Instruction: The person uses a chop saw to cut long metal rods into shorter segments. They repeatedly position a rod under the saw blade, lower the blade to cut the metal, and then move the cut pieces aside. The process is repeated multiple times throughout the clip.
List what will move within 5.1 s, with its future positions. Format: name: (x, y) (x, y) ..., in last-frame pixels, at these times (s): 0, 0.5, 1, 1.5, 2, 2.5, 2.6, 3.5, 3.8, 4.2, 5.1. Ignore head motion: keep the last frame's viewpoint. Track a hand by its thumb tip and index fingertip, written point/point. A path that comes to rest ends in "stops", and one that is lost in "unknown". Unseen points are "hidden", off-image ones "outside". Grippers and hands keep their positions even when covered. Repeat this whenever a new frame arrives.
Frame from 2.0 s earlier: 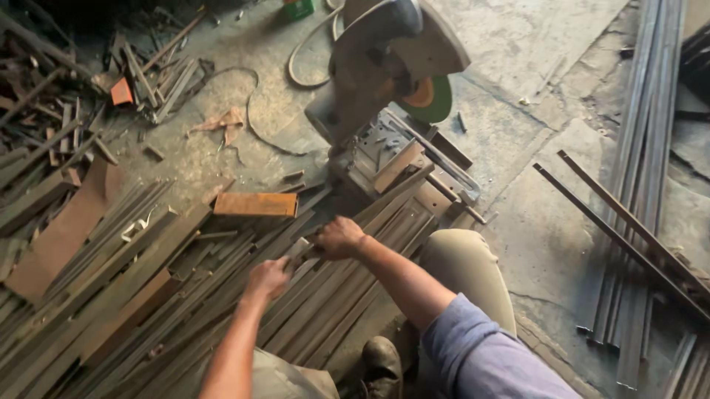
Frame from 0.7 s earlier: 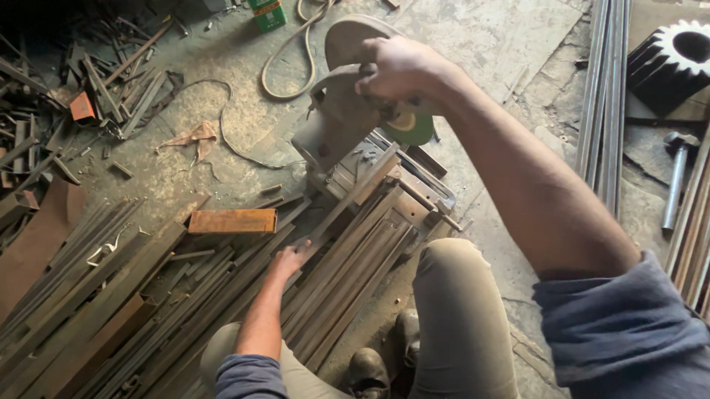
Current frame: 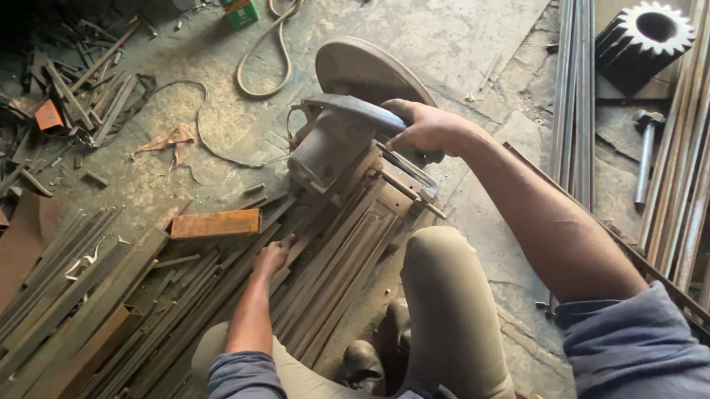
left hand: (293, 234)/(281, 242) (292, 233)/(282, 242) (293, 233)/(285, 244) (293, 251)/(283, 239) (292, 251)/(283, 239) (290, 249)/(283, 242) (291, 249)/(282, 242) (289, 249)/(277, 236) stops
right hand: (387, 149)/(381, 105) (388, 150)/(382, 109) (391, 152)/(385, 107) (389, 153)/(385, 110) (392, 153)/(387, 110) (394, 155)/(388, 109) (394, 155)/(387, 110) (395, 158)/(390, 112) (395, 159)/(390, 112) (397, 160)/(393, 113) (399, 161)/(397, 116)

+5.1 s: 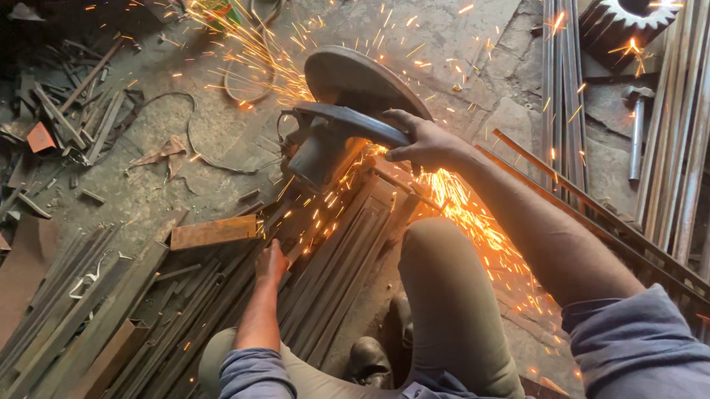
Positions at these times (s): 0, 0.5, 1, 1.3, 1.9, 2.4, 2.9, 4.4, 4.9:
chop saw head with handle and blade guard: (348, 115) (338, 98) (313, 72) (318, 76) stops
long steel angle bar: (273, 259) (274, 261) (276, 266) (286, 256) (404, 248) (694, 244) (623, 240) (618, 222) (519, 165)
left hand: (282, 254)/(278, 244) (282, 255)/(276, 242) (292, 259)/(286, 243) (306, 245)/(289, 230) (378, 221)/(359, 188) (470, 223)/(461, 143) (394, 173)/(396, 141) (283, 246)/(264, 230) (256, 258)/(243, 242)
right hand: (389, 159)/(385, 113) (334, 90)/(358, 73) (255, 3)/outside (298, 213)/(286, 194) (273, 301)/(277, 279) (446, 156)/(431, 159) (604, 238)/(577, 235) (487, 141)/(479, 144) (292, 253)/(288, 241)

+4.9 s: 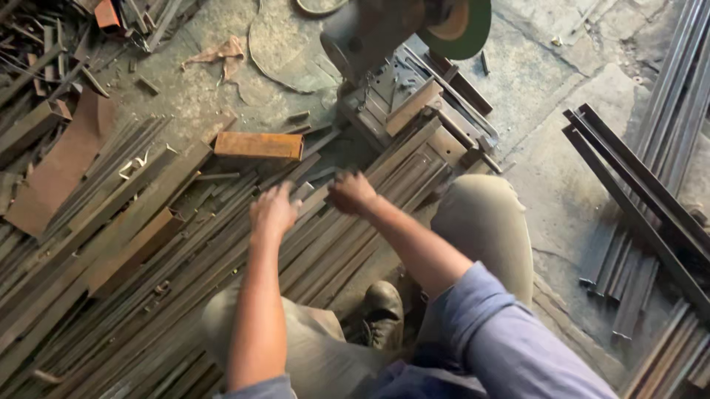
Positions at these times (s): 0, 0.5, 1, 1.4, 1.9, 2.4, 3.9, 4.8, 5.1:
chop saw head with handle and blade guard: (399, 22) (399, 22) (399, 22) (399, 22) (399, 22) (399, 22) (405, 59) stops
left hand: (297, 203)/(288, 185) (313, 212)/(298, 193) (310, 215)/(296, 197) (315, 231)/(297, 209) (319, 230)/(299, 223) (315, 217)/(302, 214) (316, 208)/(303, 200) (317, 207)/(304, 201) (314, 218)/(308, 201)
right hand: (332, 206)/(331, 193) (336, 224)/(326, 203) (340, 210)/(336, 200) (338, 216)/(333, 204) (340, 201)/(336, 188) (329, 189)/(332, 163) (436, 105)/(436, 58) (438, 106)/(444, 48) (442, 108)/(446, 49)

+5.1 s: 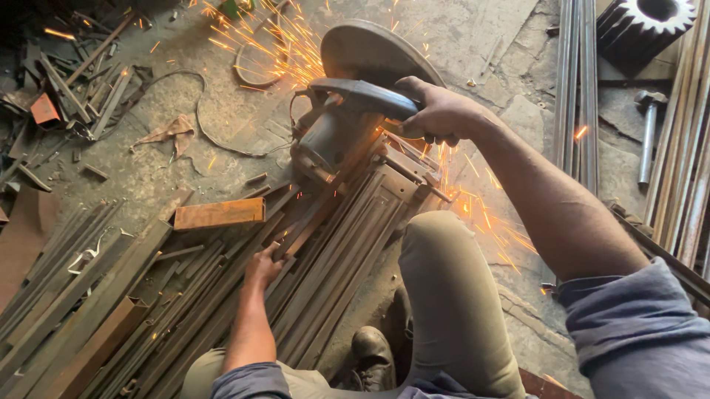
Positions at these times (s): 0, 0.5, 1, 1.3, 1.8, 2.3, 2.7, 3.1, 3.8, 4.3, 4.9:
chop saw head with handle and blade guard: (364, 95) (367, 96) (369, 94) (369, 94) (367, 98) (368, 99) (368, 101) (367, 101) (365, 103) (362, 98) (326, 69)
right hand: (405, 133)/(397, 84) (407, 133)/(399, 98) (406, 132)/(400, 98) (403, 132)/(399, 96) (401, 135)/(399, 98) (400, 137)/(396, 101) (402, 138)/(397, 99) (401, 139)/(397, 95) (399, 143)/(396, 100) (416, 64)/(420, 56) (282, 28)/outside

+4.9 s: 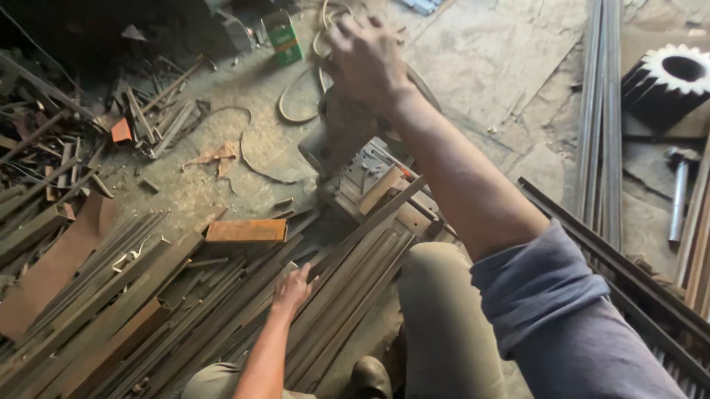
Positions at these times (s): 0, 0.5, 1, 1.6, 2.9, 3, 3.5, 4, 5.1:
chop saw head with handle and blade guard: (355, 105) (376, 112) (376, 112) (376, 112) (363, 112) (366, 116) (370, 130) stops
long steel angle bar: (297, 282) (240, 192) (84, 292) (222, 268) (275, 277) stops
left hand: (315, 278)/(308, 262) (249, 221)/(230, 228) (88, 291)/(46, 266) (232, 275)/(225, 261) (296, 260)/(286, 268) (296, 260)/(287, 266) (296, 258)/(287, 264) (296, 256)/(285, 263) (294, 273)/(285, 262)
right hand: (321, 71)/(325, 50) (287, 276)/(290, 256) (250, 285)/(256, 261) (298, 259)/(307, 245) (371, 107)/(382, 103) (381, 123)/(390, 120) (396, 158)/(393, 131) (399, 162)/(398, 127) (401, 162)/(398, 132)

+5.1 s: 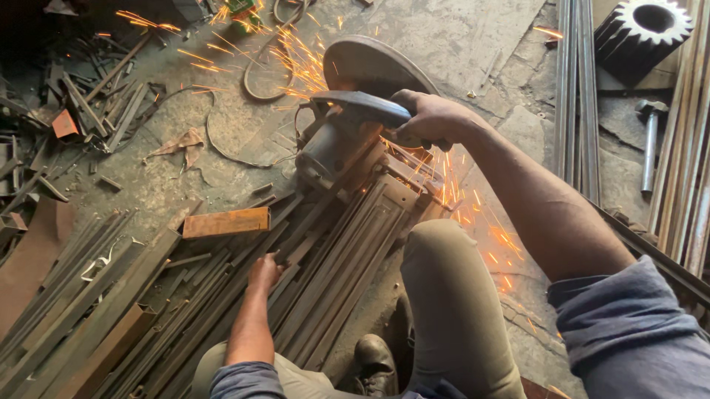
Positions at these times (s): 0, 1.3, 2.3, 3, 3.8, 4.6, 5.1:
right hand: (399, 139)/(391, 106) (399, 143)/(386, 99) (398, 145)/(389, 99) (402, 144)/(393, 101) (401, 146)/(393, 103) (402, 150)/(395, 107) (410, 103)/(422, 88)

